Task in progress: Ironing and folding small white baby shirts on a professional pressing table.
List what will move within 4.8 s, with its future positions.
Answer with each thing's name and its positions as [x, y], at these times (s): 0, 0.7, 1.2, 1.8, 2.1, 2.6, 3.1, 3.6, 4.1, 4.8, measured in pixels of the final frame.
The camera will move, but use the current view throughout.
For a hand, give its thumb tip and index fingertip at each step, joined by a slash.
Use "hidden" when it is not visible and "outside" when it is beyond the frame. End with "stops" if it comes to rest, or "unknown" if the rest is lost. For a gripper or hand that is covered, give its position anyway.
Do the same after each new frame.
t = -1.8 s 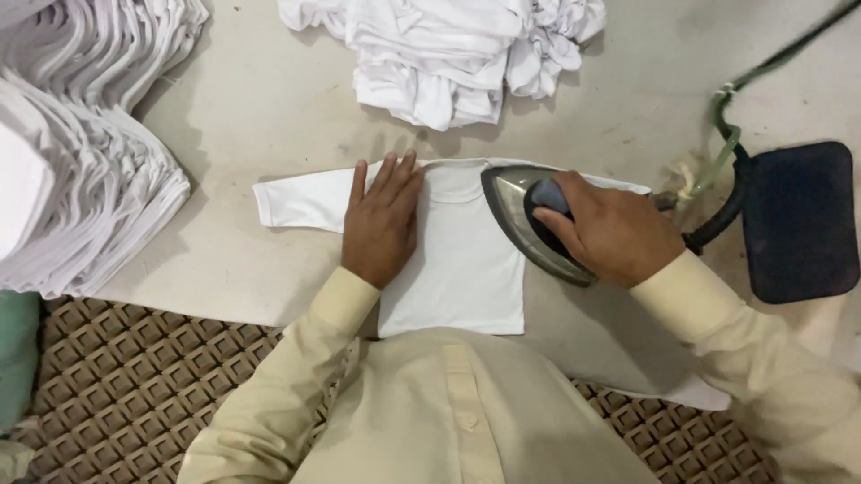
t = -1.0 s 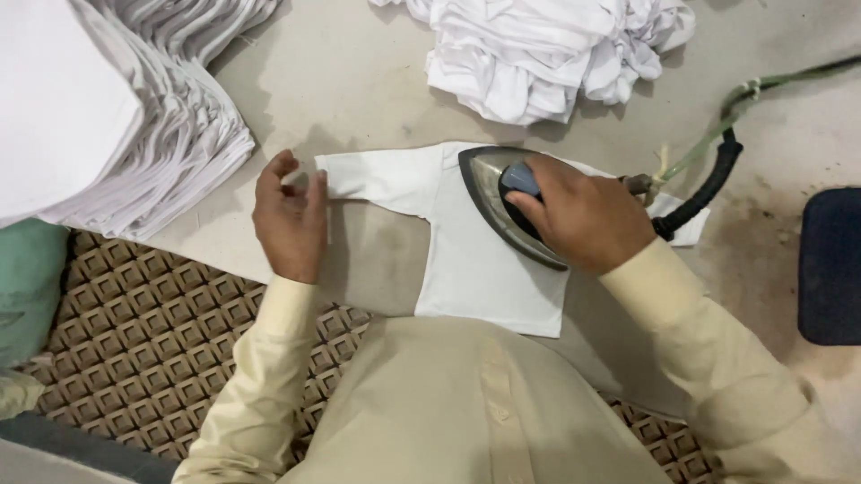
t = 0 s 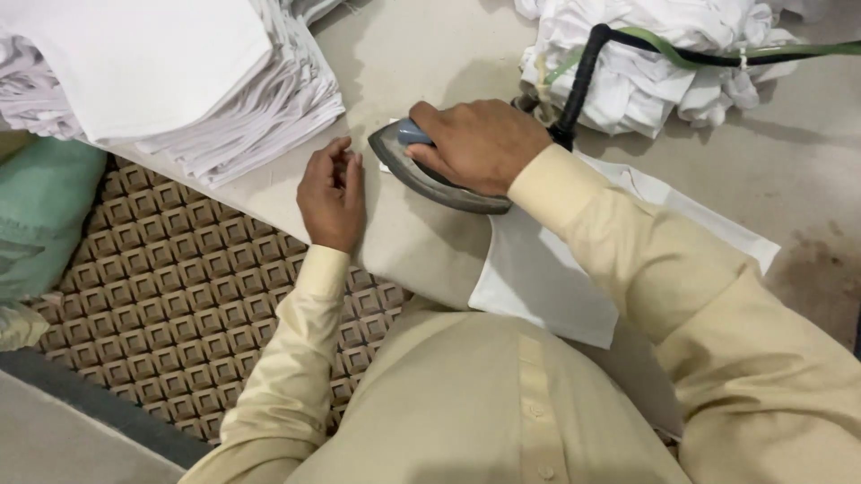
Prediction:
steam iron: [444, 168] [545, 196] [611, 329] outside outside outside outside outside stops
white baby shirt: [545, 255] [545, 255] [545, 255] [545, 255] [563, 244] [364, 232] outside stops
left hand: [357, 156]/[350, 137] [403, 168]/[364, 132] [404, 173]/[365, 137] [400, 165]/[365, 138] [413, 137]/[371, 127] [18, 187]/[6, 192] outside [97, 162]/[73, 156] [366, 253]/[374, 244] [472, 297]/[479, 300]
right hand: [414, 147]/[423, 123] [551, 141]/[582, 149] [629, 319]/[643, 308] outside outside [602, 195]/[600, 178] unknown

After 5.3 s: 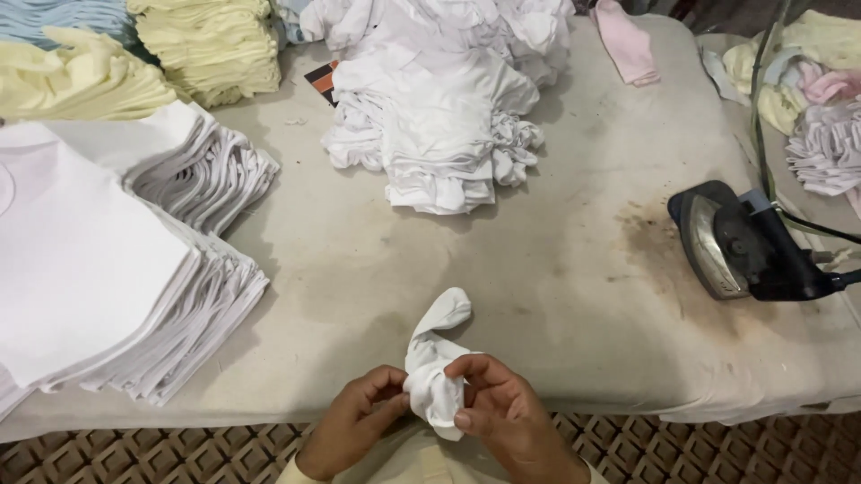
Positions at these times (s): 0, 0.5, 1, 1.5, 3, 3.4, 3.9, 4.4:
white baby shirt: [437, 370] [413, 387] [406, 375] [458, 252] [501, 297] [492, 301] [490, 295] [483, 298]
left hand: [411, 393]/[418, 389] [394, 444]/[400, 397] [300, 398]/[301, 368] [356, 316]/[371, 283] [361, 253]/[352, 269] [359, 275]/[355, 286] [362, 286]/[348, 282] [361, 301]/[321, 274]
right hand: [456, 414]/[448, 374] [437, 422]/[434, 373] [513, 385]/[496, 361] [585, 288]/[579, 263] [629, 230]/[633, 212] [467, 254]/[458, 242] [475, 247]/[474, 246] [475, 277]/[464, 266]

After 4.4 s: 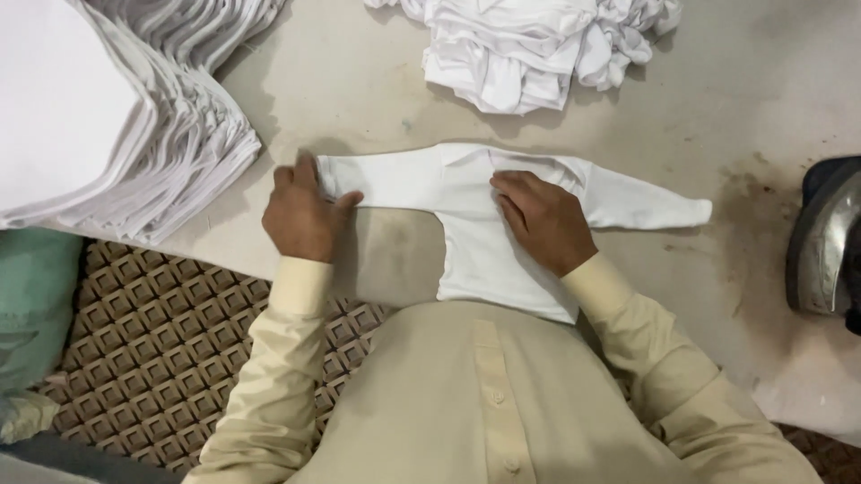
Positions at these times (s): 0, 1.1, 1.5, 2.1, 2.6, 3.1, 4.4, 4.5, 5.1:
steam iron: [827, 249] [827, 249] [827, 249] [827, 249] [827, 249] [827, 249] [671, 219] [620, 206] [584, 167]
white baby shirt: [495, 235] [542, 246] [550, 229] [552, 226] [545, 224] [541, 220] [541, 228] [541, 228] [516, 240]
left hand: [359, 199]/[317, 156] [548, 190]/[559, 171] [553, 178]/[559, 167] [556, 160]/[553, 138] [551, 157]/[550, 150] [604, 207]/[598, 158] [597, 217]/[589, 155] [592, 288]/[577, 258] [558, 327]/[563, 320]
right hand: [493, 210]/[486, 192] [697, 215]/[735, 190] [701, 200]/[717, 186] [702, 218]/[711, 185] [705, 217]/[709, 189] [691, 213]/[708, 183] [690, 212]/[700, 177] [640, 205]/[649, 173] [570, 123]/[600, 110]

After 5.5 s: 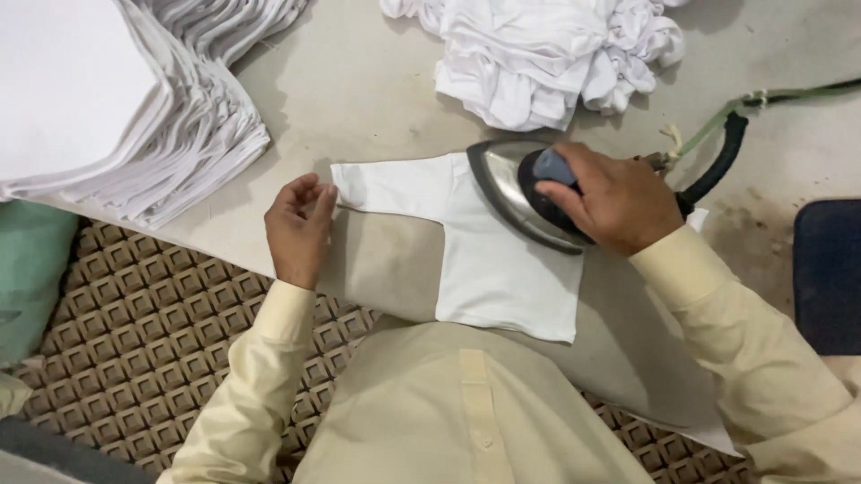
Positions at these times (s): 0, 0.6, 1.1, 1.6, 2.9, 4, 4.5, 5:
steam iron: [541, 192] [494, 173] [355, 200] [456, 252] [772, 367] hidden hidden [858, 301]
white baby shirt: [509, 255] [504, 253] [503, 258] [503, 258] [503, 258] outside [53, 35] [53, 35]
left hand: [337, 194]/[318, 183] [339, 194]/[338, 168] [298, 200]/[291, 184] [337, 203]/[296, 179] [339, 202]/[303, 176] outside outside [238, 230]/[236, 226]
right hand: [543, 184]/[560, 150] [495, 189]/[493, 153] [321, 194]/[329, 167] [454, 231]/[490, 203] [830, 326]/[816, 336] outside [293, 14]/outside [549, 53]/[553, 38]

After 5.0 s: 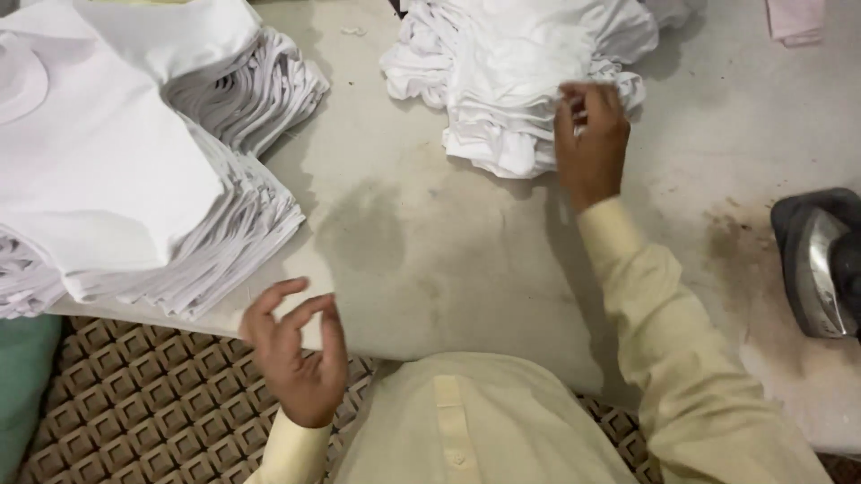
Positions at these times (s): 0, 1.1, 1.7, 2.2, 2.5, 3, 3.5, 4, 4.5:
white baby shirt: hidden [498, 321] [473, 326] [556, 239] [532, 332] [552, 257] [535, 282] [534, 284] [524, 289]
left hand: [320, 302]/[321, 299] [463, 357]/[456, 356] [364, 346]/[369, 322] [397, 313]/[406, 294] [439, 275]/[458, 271] [491, 327]/[492, 308] [446, 230]/[446, 211] [387, 242]/[360, 219] [379, 215]/[367, 222]
right hand: [554, 112]/[556, 99] [550, 341]/[545, 309] [588, 392]/[576, 363] [682, 343]/[680, 361] [673, 333]/[639, 325] [641, 346]/[626, 315] [601, 193]/[584, 160] [558, 255]/[551, 239] [505, 231]/[499, 207]

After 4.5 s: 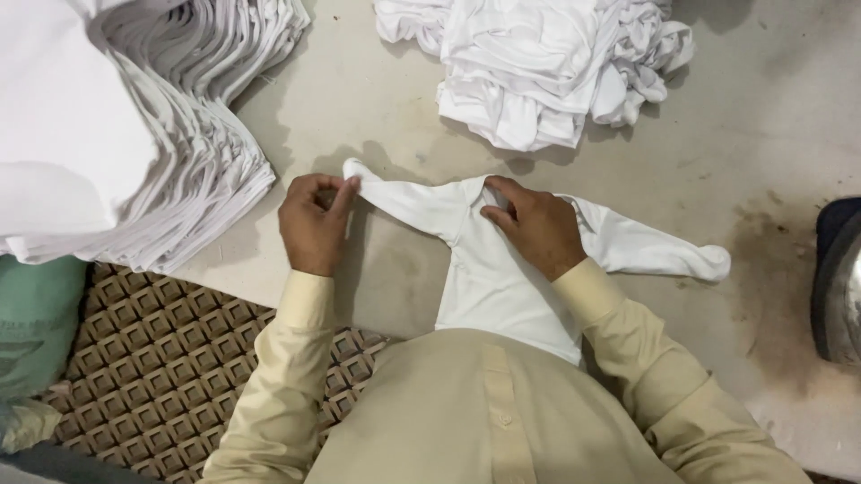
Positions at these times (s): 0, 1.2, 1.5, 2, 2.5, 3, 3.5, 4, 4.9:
white baby shirt: [504, 276] [502, 279] [516, 272] [516, 272] [516, 272] [522, 276] [526, 270] stops
left hand: [353, 181]/[340, 187] [349, 223]/[311, 184] [395, 226]/[373, 178] [503, 250]/[481, 191] [490, 353]/[494, 299] [566, 221]/[575, 200] [572, 204]/[569, 209] [560, 196]/[557, 191] [615, 260]/[601, 201]
right hand: [492, 210]/[489, 182] [496, 222]/[481, 206] [456, 323]/[457, 305] [436, 362]/[450, 342] [517, 357]/[525, 335] [742, 247]/[780, 233] [713, 244]/[727, 225] [727, 256]/[737, 226] [669, 253]/[719, 223]

